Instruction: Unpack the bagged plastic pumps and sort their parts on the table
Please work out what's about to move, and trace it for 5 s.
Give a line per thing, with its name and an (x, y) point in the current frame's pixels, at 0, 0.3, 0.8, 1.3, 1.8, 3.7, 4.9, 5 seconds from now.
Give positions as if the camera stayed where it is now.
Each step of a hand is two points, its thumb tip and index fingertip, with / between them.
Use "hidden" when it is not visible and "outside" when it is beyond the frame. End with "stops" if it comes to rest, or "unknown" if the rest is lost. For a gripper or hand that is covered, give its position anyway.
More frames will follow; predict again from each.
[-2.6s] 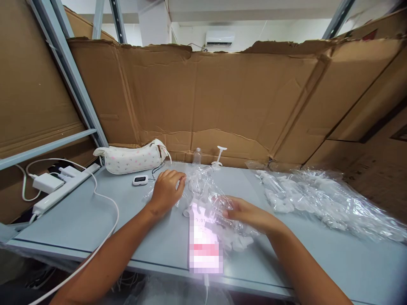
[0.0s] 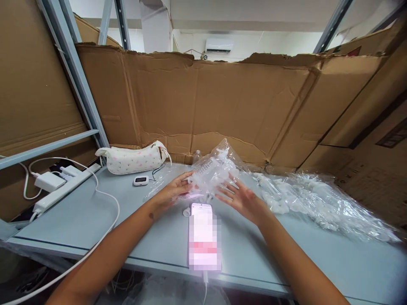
clear plastic bag: (215, 169) (216, 176) (215, 175) (230, 170) (244, 163) hidden (253, 254) (248, 245)
bunch of small white plastic parts: (221, 167) (220, 185) (211, 191) (204, 192) stops
left hand: (195, 187)/(197, 173) (200, 192)/(201, 179) (194, 188)/(195, 176) (189, 188)/(192, 177) (187, 188)/(192, 177) (180, 176)/(185, 167) (191, 209)/(190, 212) (192, 206)/(191, 209)
right hand: (249, 188)/(226, 174) (231, 191)/(226, 185) (240, 179)/(235, 175) (252, 177)/(248, 170) (266, 174)/(260, 168) unknown

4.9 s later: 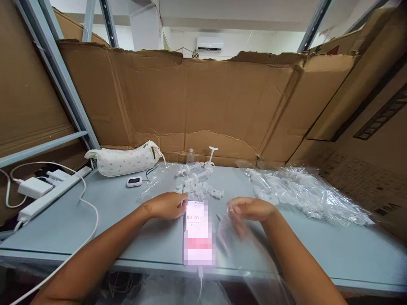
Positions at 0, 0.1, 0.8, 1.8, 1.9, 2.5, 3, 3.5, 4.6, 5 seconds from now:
clear plastic bag: (245, 246) (240, 238) (229, 224) (220, 196) (221, 197) (211, 185) (201, 163) (195, 170) (192, 206) (200, 230)
left hand: (185, 207)/(184, 210) (186, 204)/(185, 207) (189, 194)/(188, 197) (177, 195)/(179, 187) (178, 195)/(179, 188) (191, 199)/(192, 177) (190, 189)/(187, 180) (186, 189)/(175, 163) (189, 191)/(186, 170) (192, 200)/(190, 173)
right hand: (234, 209)/(237, 218) (223, 214)/(228, 224) (213, 184)/(217, 192) (227, 176)/(230, 183) (228, 175)/(230, 182) (230, 174)/(231, 181) (205, 200)/(201, 185) (205, 204)/(200, 188) (211, 192)/(202, 181) (211, 194)/(201, 182)

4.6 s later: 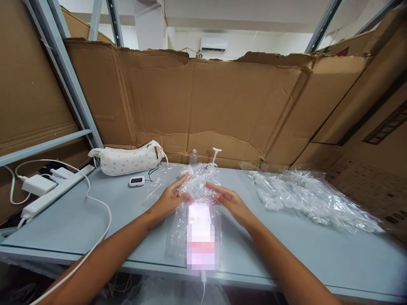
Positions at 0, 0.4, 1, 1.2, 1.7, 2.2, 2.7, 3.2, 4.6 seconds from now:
clear plastic bag: (196, 208) (204, 233) (205, 238) (204, 235) (201, 222) (202, 204) (202, 180) (199, 174) (166, 184)
left hand: (193, 193)/(190, 171) (196, 202)/(194, 174) (196, 201)/(197, 180) (194, 198)/(195, 178) (194, 195)/(196, 184) (194, 195)/(198, 187) (194, 196)/(199, 186) (194, 202)/(196, 182) (156, 192)/(152, 187)
right hand: (215, 195)/(206, 183) (215, 196)/(205, 184) (215, 193)/(207, 181) (214, 198)/(205, 182) (214, 200)/(204, 185) (215, 200)/(205, 186) (216, 198)/(204, 189) (210, 204)/(203, 186) (207, 181)/(200, 176)

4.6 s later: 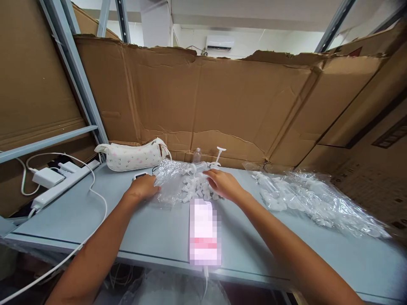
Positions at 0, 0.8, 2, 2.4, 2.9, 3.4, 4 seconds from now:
clear ribbed pump barrel: hidden hidden (231, 166) (228, 172) (223, 175) (215, 189) (212, 189)
white pump plunger with collar: hidden hidden (262, 165) (261, 169) (258, 176) (241, 180) (240, 181)
left hand: (160, 188)/(155, 184) (165, 185)/(162, 179) (176, 172)/(177, 167) (176, 169)/(176, 160) (192, 175)/(192, 169) (201, 195)/(202, 188) (204, 198)/(197, 199)
right hand: (210, 179)/(203, 174) (191, 168)/(187, 168) (254, 165)/(259, 163) (250, 170)/(255, 167) (245, 172)/(246, 175) (235, 176)/(232, 177) (231, 179)/(231, 180)

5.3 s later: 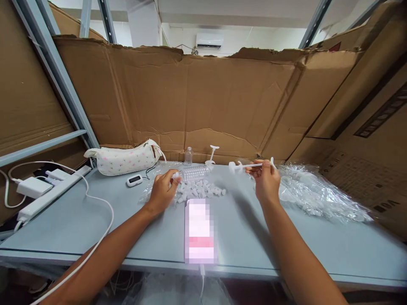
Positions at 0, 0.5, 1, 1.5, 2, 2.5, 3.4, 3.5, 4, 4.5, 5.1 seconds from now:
clear ribbed pump barrel: (193, 173) (192, 175) (192, 176) (204, 190) (202, 195) (195, 203) (199, 196) (199, 197) (202, 191) stops
white pump plunger with collar: (249, 166) (228, 157) (223, 154) stops
left hand: (180, 177)/(180, 176) (179, 177)/(179, 175) (180, 178)/(180, 177) (185, 192)/(187, 184) (184, 197)/(186, 189) (176, 186)/(174, 197) (182, 186)/(180, 198) (179, 184)/(177, 198) (185, 186)/(186, 187) (187, 189)/(185, 195) (190, 190)/(190, 186)
right hand: (263, 159)/(255, 163) (227, 158)/(228, 159) (221, 167)/(222, 166) (222, 188)/(203, 184) (214, 187)/(200, 194) (203, 200)/(199, 211) (203, 195)/(200, 196) (201, 203)/(197, 194) (206, 194)/(204, 189) (210, 189)/(208, 187) (213, 183)/(210, 185)

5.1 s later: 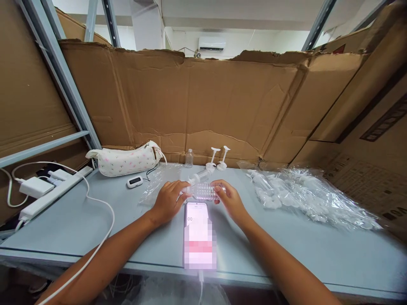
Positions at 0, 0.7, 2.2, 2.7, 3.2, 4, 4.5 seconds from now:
clear ribbed pump barrel: (203, 192) (202, 193) (214, 162) (196, 159) stops
assembled plastic pump with white top: (203, 175) (203, 175) hidden hidden hidden (195, 177) (208, 165)
left hand: (190, 193)/(190, 188) (183, 182)/(180, 195) (184, 193)/(189, 186) (185, 195)/(187, 192) (185, 198)/(188, 192) (185, 198)/(188, 195) (186, 192)/(189, 189)
right hand: (214, 186)/(210, 188) (206, 202)/(203, 186) (210, 170)/(214, 164) (194, 164)/(198, 158) (200, 167)/(200, 164) (206, 176)/(196, 172) (208, 177)/(210, 163)

